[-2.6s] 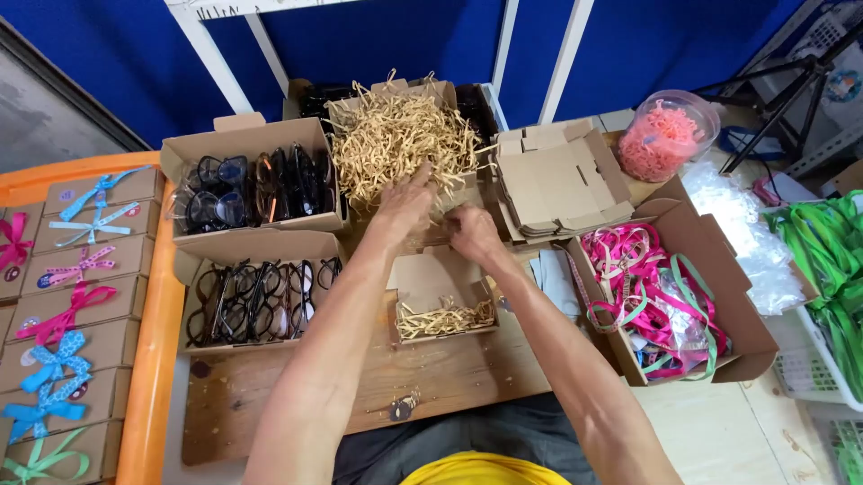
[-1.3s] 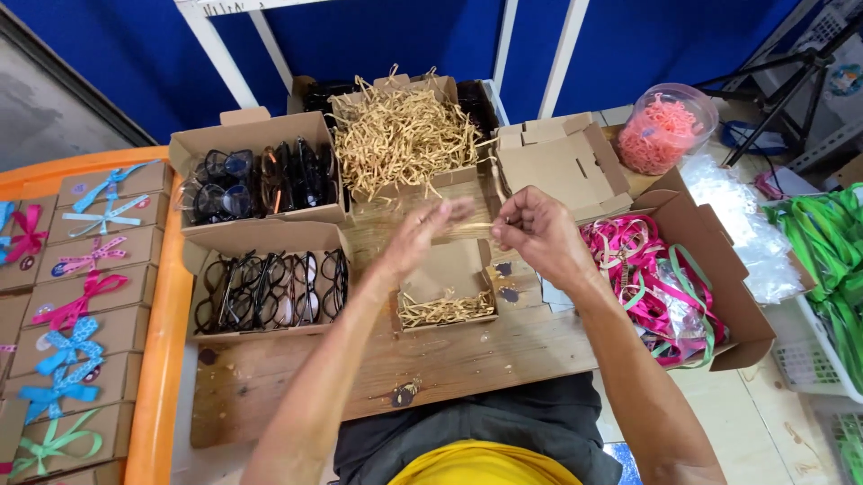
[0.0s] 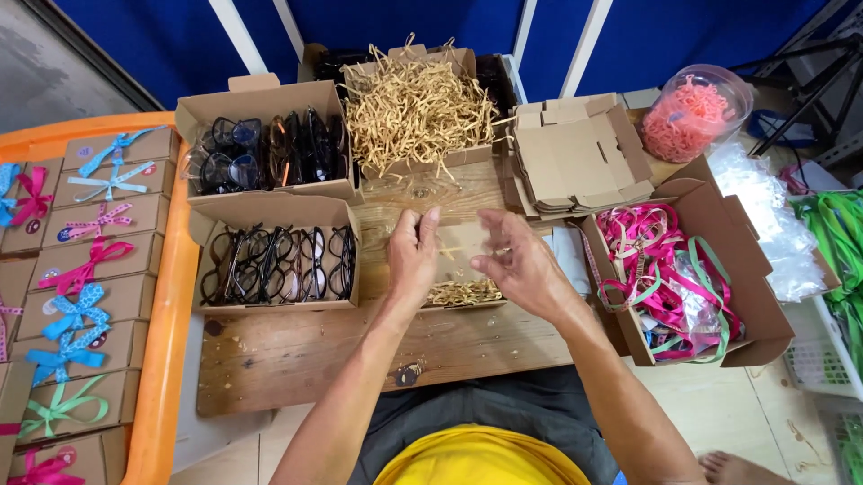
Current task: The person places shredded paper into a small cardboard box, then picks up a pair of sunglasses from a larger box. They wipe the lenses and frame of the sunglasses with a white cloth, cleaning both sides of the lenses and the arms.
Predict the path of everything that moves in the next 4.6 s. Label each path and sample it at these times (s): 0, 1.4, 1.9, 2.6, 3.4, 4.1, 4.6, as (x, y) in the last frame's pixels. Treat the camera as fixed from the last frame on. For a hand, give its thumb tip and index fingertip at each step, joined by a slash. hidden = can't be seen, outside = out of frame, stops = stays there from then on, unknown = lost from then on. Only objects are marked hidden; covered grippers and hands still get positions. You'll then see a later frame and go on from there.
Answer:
small bunch of shredded paper: (445, 249) (455, 253) (452, 250) (466, 253) (471, 264) (461, 258) (456, 247)
left hand: (436, 213)/(435, 234) (449, 212)/(451, 243) (441, 209)/(449, 246) (461, 238)/(446, 250) (446, 228)/(443, 236) (453, 229)/(474, 238) (448, 232)/(455, 209)
right hand: (474, 265)/(481, 214) (466, 245)/(465, 238) (462, 255)/(461, 241) (485, 254)/(482, 247) (479, 261)/(470, 261) (480, 240)/(471, 238) (471, 254)/(465, 249)

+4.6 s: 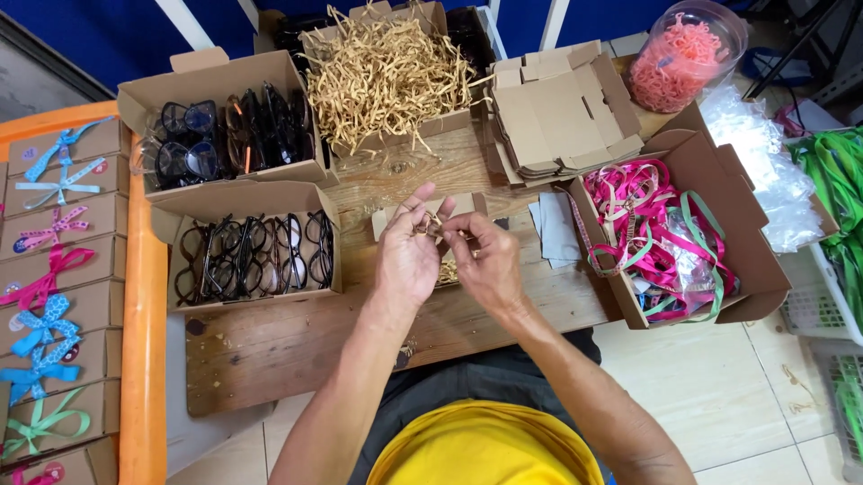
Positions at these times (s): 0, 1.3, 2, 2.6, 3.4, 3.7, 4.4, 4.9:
small bunch of shredded paper: (434, 225) (432, 243) (440, 248) (445, 252) (445, 268) hidden hidden hidden
left hand: (424, 209)/(430, 184) (428, 233)/(437, 214) (438, 253)/(434, 237) (434, 253)/(439, 251) (424, 283)/(429, 282) (411, 260)/(422, 255) (427, 291)/(423, 290) (434, 282)/(430, 282)
right hand: (451, 231)/(444, 227) (448, 246)/(442, 251) (457, 256)/(451, 253) (464, 257)/(453, 252) (466, 268)/(470, 269) (438, 290)/(436, 256) (442, 287)/(438, 270) (444, 284)/(441, 274)

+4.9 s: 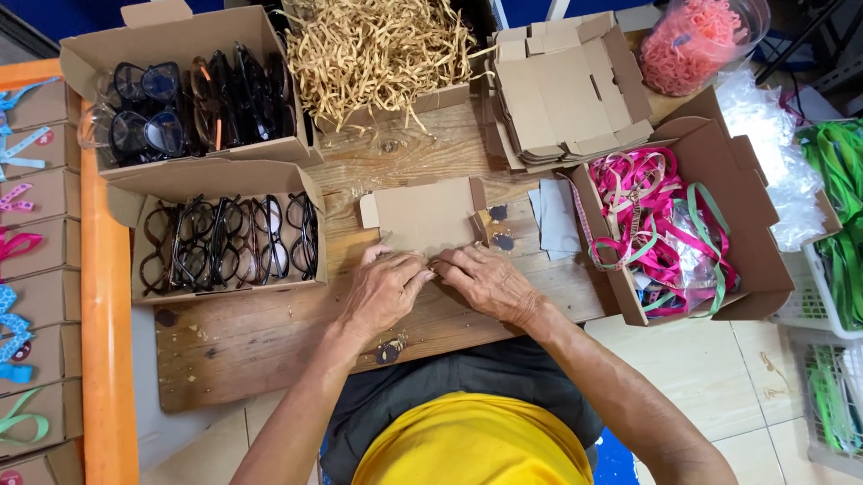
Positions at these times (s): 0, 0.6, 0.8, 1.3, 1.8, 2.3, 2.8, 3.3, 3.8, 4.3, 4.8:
left hand: (428, 275)/(423, 275) (430, 288)/(431, 277) (429, 287)/(432, 275) (391, 270)/(409, 262) (432, 283)/(438, 259) (440, 277)/(446, 251) (454, 276)/(454, 255) (451, 279)/(461, 254) (444, 281)/(456, 259) (427, 284)/(434, 274) (417, 267)/(396, 235)
right hand: (440, 279)/(436, 268) (461, 278)/(460, 269) (460, 273)/(458, 262) (454, 277)/(464, 270) (429, 296)/(437, 240) (439, 282)/(445, 248) (459, 270)/(465, 260) (472, 266)/(466, 261) (469, 272)/(469, 269) (468, 274)/(467, 273) (469, 261)/(479, 240)

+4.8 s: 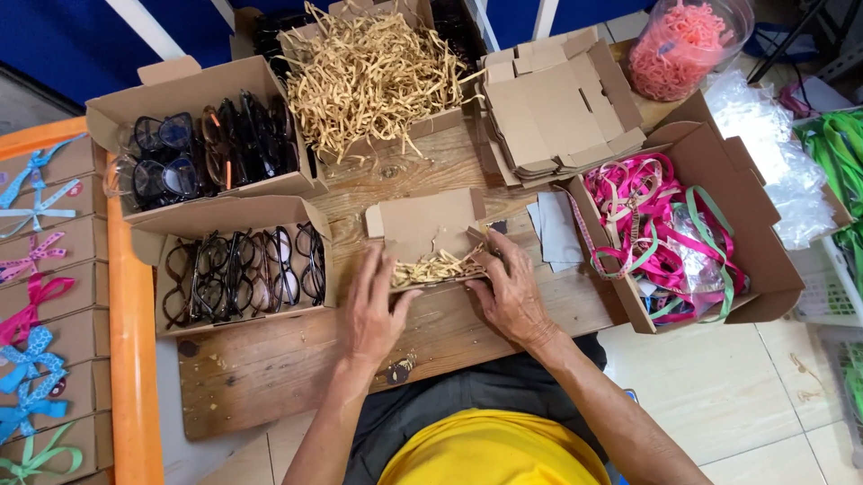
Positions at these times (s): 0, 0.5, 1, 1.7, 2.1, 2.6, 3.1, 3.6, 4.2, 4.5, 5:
small cardboard box: (431, 245) (427, 211) (435, 204) (471, 237) (559, 114) (571, 102) (552, 106) stops
left hand: (417, 287)/(394, 257) (409, 251)/(395, 233) (408, 248)/(399, 227) (427, 303)/(399, 264) (417, 291)/(386, 250) (422, 278)/(407, 257) (394, 267)/(388, 243) (261, 280)/(259, 271) (303, 271)/(294, 261) (293, 273)/(290, 269) (244, 269)/(244, 257)
right hand: (466, 278)/(474, 257) (458, 244)/(461, 229) (469, 241)/(477, 215) (519, 288)/(517, 274) (586, 178)/(587, 178) (547, 171)/(568, 139) (442, 262)/(447, 237) (440, 264)/(447, 240) stops

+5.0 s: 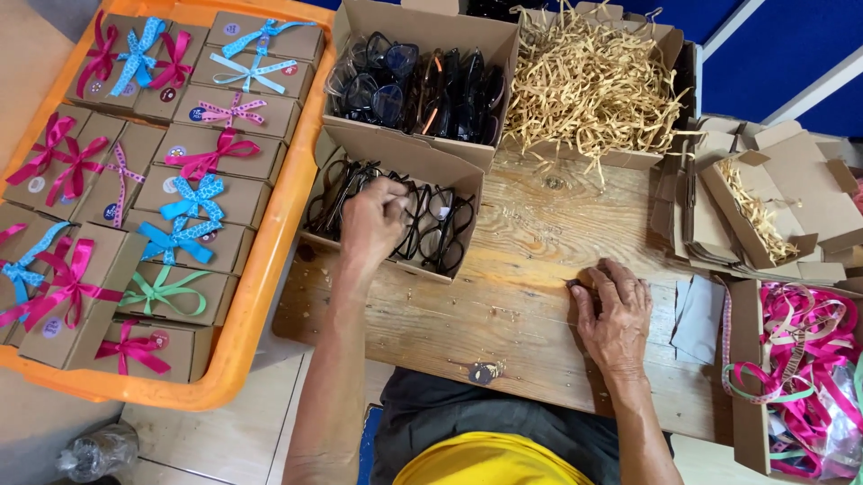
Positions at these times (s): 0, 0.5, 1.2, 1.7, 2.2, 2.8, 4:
dark-framed eyeglasses: (325, 195) (325, 195) (325, 195) (336, 180) (353, 168) (342, 183) (332, 193)
left hand: (401, 205)/(405, 194) (378, 217)/(378, 209) (345, 200)/(333, 184) (333, 192)/(335, 185) (347, 184)/(341, 179) (354, 194)/(344, 182) (429, 104)/(422, 95)

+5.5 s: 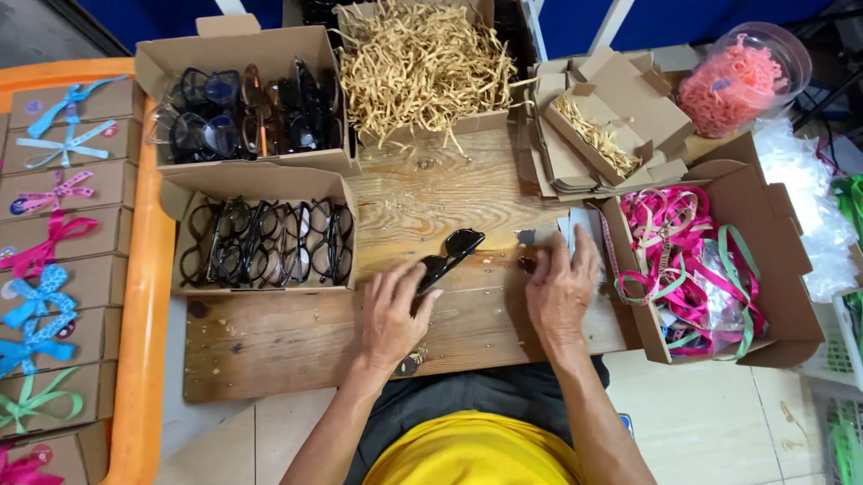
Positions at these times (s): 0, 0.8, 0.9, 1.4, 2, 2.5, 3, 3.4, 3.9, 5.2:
white cleaning cloth: (574, 234) (470, 239) (460, 239) (466, 241) (461, 268) (460, 245) (477, 245) (453, 246) (474, 232) (434, 260)
left hand: (437, 289)/(425, 265) (438, 291)/(421, 252) (436, 291)/(422, 253) (432, 290)/(420, 255) (431, 292)/(423, 257) (432, 290)/(428, 258) (429, 290)/(428, 260) (431, 289)/(431, 259) (430, 291)/(429, 259) (429, 297)/(409, 252)
right hand: (543, 247)/(555, 236) (449, 269)/(472, 234) (441, 278)/(462, 235) (455, 274)/(472, 235) (474, 248)/(491, 219) (455, 250)/(462, 245) (478, 253)/(479, 245) (460, 257)/(457, 249) (469, 253)/(470, 237) (422, 309)/(426, 275)

